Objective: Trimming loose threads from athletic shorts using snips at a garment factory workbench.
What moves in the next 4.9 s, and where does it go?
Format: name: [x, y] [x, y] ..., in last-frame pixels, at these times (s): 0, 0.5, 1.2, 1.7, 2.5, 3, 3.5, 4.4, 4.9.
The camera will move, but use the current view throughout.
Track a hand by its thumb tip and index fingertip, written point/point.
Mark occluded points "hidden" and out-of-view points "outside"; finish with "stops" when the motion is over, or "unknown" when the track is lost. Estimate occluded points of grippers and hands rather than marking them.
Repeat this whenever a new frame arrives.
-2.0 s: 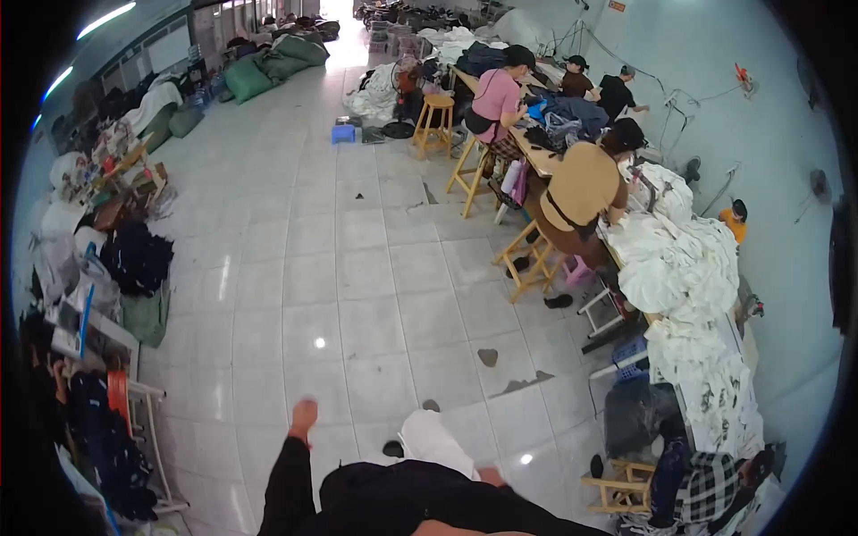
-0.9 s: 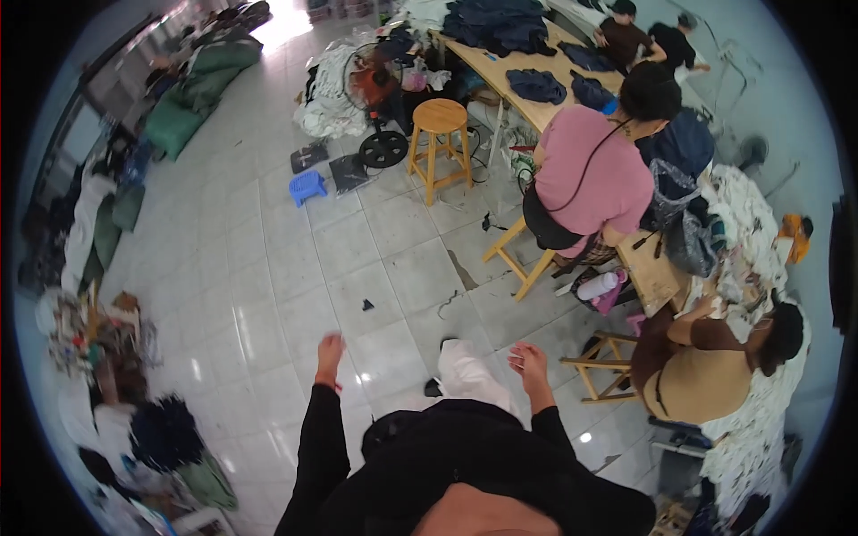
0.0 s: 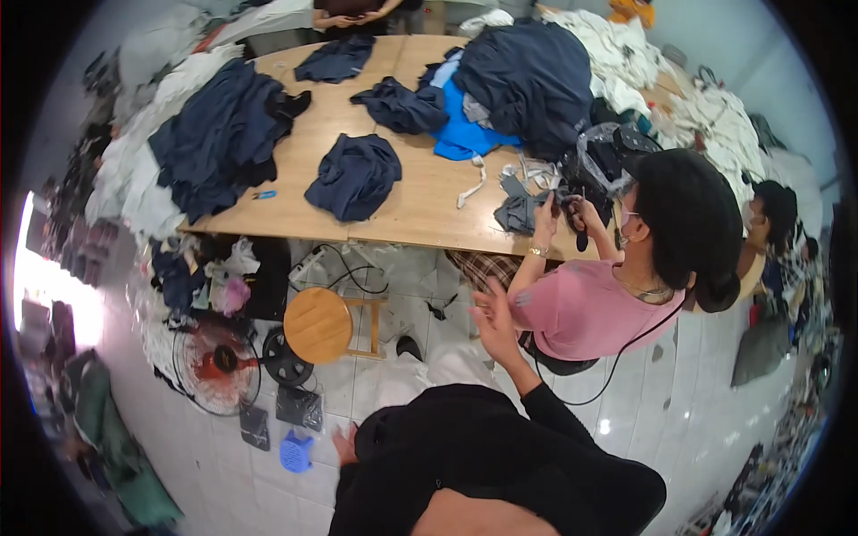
left hand: [334, 414]/[342, 414] [300, 222]/[294, 219] [375, 210]/[342, 191] unknown
right hand: [475, 313]/[486, 284] [446, 242]/[446, 250] [434, 226]/[443, 250] [432, 220]/[441, 256] [435, 220]/[433, 241] [448, 242]/[445, 249] [437, 244]/[454, 249] [461, 234]/[464, 253] [462, 227]/[468, 251]

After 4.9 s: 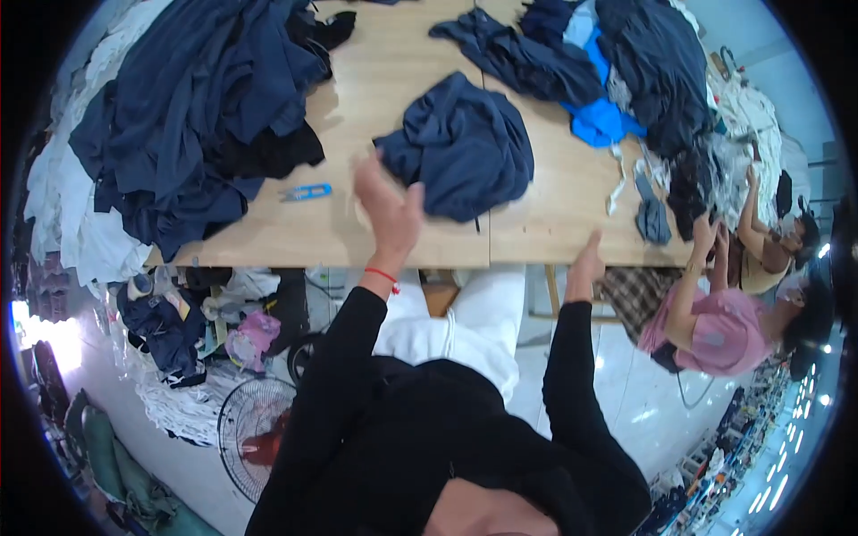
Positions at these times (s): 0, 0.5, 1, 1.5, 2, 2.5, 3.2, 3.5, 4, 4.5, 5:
navy athletic shorts: [459, 147] [459, 147] [440, 165] [452, 216] [469, 242] [482, 227] [470, 225] [459, 229] [449, 240] [457, 232] [493, 217]
left hand: [422, 190]/[391, 153] [361, 177]/[351, 171] [389, 208]/[363, 205] [343, 190]/[360, 183] [364, 202]/[367, 229] [430, 237]/[423, 172] [455, 266]/[446, 183] [450, 252]/[458, 219] [456, 256]/[464, 248] [456, 229]/[465, 173] [495, 300]/[537, 287]
right hand: [595, 226]/[586, 248] [559, 303]/[554, 309] [461, 200]/[468, 194] [566, 209]/[550, 208] [595, 239]/[582, 234] [577, 227]/[553, 213] [500, 238]/[506, 222] [523, 222]/[526, 204] [505, 211]/[496, 190] [489, 260]/[498, 227] [452, 239]/[452, 224]

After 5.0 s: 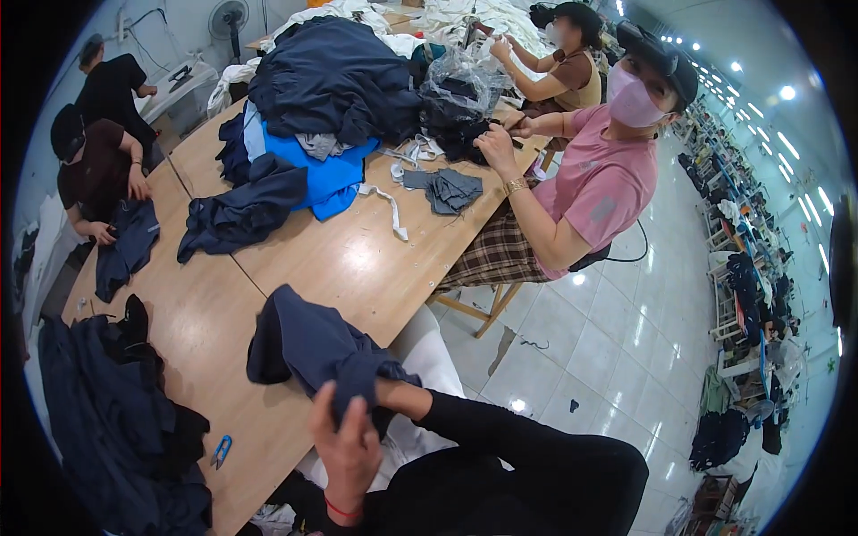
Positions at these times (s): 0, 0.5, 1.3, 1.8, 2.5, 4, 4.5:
navy athletic shorts: [322, 354] [287, 349] [274, 353] [274, 361] [281, 386] [282, 383] [272, 386]
left hand: [359, 421]/[352, 401] [245, 417]/[228, 396] [327, 443]/[325, 426] [269, 407]/[266, 403] [254, 423]/[269, 396] [293, 422]/[288, 400] [304, 423]/[280, 393]
right hand: [314, 395]/[305, 386] [306, 384]/[300, 374] [295, 424]/[274, 405] [301, 368]/[299, 369] [323, 391]/[297, 379] [310, 366]/[311, 363] [322, 419]/[314, 418]

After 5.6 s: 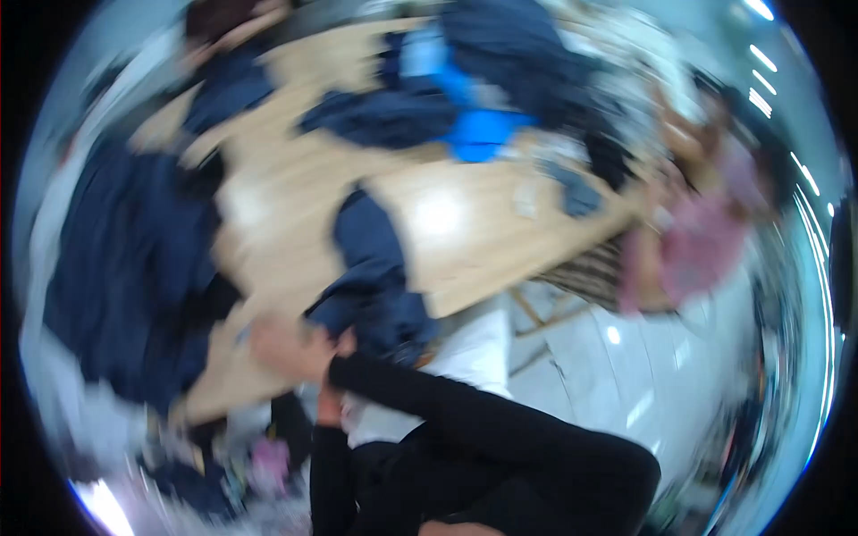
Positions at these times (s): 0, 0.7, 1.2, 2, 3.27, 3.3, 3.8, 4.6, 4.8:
navy athletic shorts: [373, 288] [333, 299] [350, 289] [346, 301] [339, 325] [339, 323] [366, 335] [348, 336] [359, 323]
blue thread snips: [244, 335] [368, 294] [446, 323] [389, 348] [366, 337] [362, 336] [465, 260] [466, 295] [474, 287]
left hand: [355, 331]/[339, 330] [303, 330]/[300, 315] [358, 334]/[342, 301] [362, 361]/[346, 326] [309, 370]/[310, 363] [305, 368]/[309, 362] [263, 356]/[274, 365] [290, 425]/[258, 400] [248, 387]/[242, 376]
right hand: [265, 361]/[249, 346] [351, 321]/[351, 293] [430, 321]/[429, 314] [391, 357]/[404, 334] [370, 330]/[371, 322] [365, 332]/[367, 324] [458, 257]/[453, 265] [423, 334]/[424, 297] [444, 284]/[447, 271]

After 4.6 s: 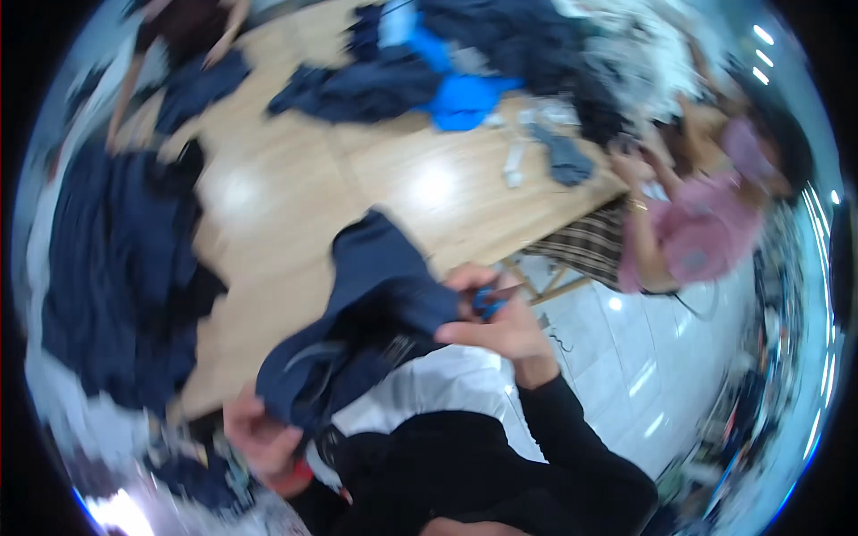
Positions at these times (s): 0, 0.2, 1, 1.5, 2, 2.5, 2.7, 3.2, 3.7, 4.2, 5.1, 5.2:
navy athletic shorts: [355, 322] [368, 308] [330, 197] [328, 251] [328, 251] [335, 281] [317, 292] [337, 295] [338, 289] [320, 291] [100, 298] [53, 274]
blue thread snips: [491, 300] [470, 284] [452, 250] [448, 223] [463, 201] [476, 209] [473, 205] [472, 203] [473, 205] [467, 210] stops
left hand: [286, 418]/[254, 389] [242, 378]/[236, 365] [236, 325]/[231, 300] [349, 319]/[325, 273] [352, 292]/[338, 250] [308, 255]/[314, 252] [254, 316]/[256, 302] [309, 225]/[294, 220] [301, 314]/[285, 298] [307, 341]/[270, 299] [125, 331]/[95, 319] [54, 316]/[39, 307]
right hand: [436, 332]/[442, 290] [465, 278]/[470, 265] [435, 267]/[440, 239] [450, 239]/[461, 224] [471, 218]/[474, 198] [485, 220]/[490, 207] [482, 213]/[489, 202] [487, 213]/[495, 202] [489, 214]/[496, 205] [348, 316]/[343, 266] [450, 255]/[441, 238] [456, 257]/[447, 242]

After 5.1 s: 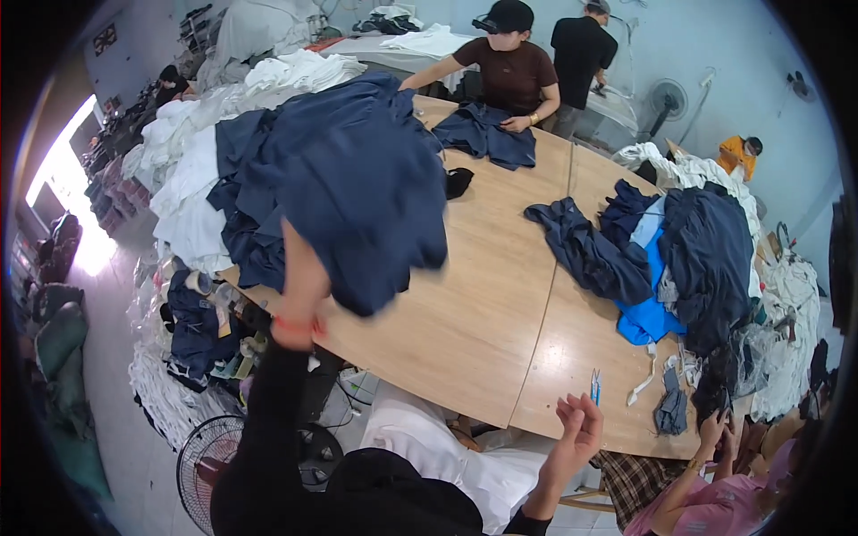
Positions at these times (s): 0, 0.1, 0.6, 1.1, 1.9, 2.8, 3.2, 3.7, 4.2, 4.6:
navy athletic shorts: [359, 188] [333, 118] hidden hidden hidden hidden hidden hidden hidden hidden
left hand: [346, 226]/[331, 189] [290, 134]/[282, 109] [471, 340]/[473, 299] [469, 339]/[469, 304] unknown
right hand: [581, 409]/[582, 394] [582, 413]/[582, 400] outside/[676, 414] outside/[731, 412] outside/[732, 437] outside/[739, 446] unknown

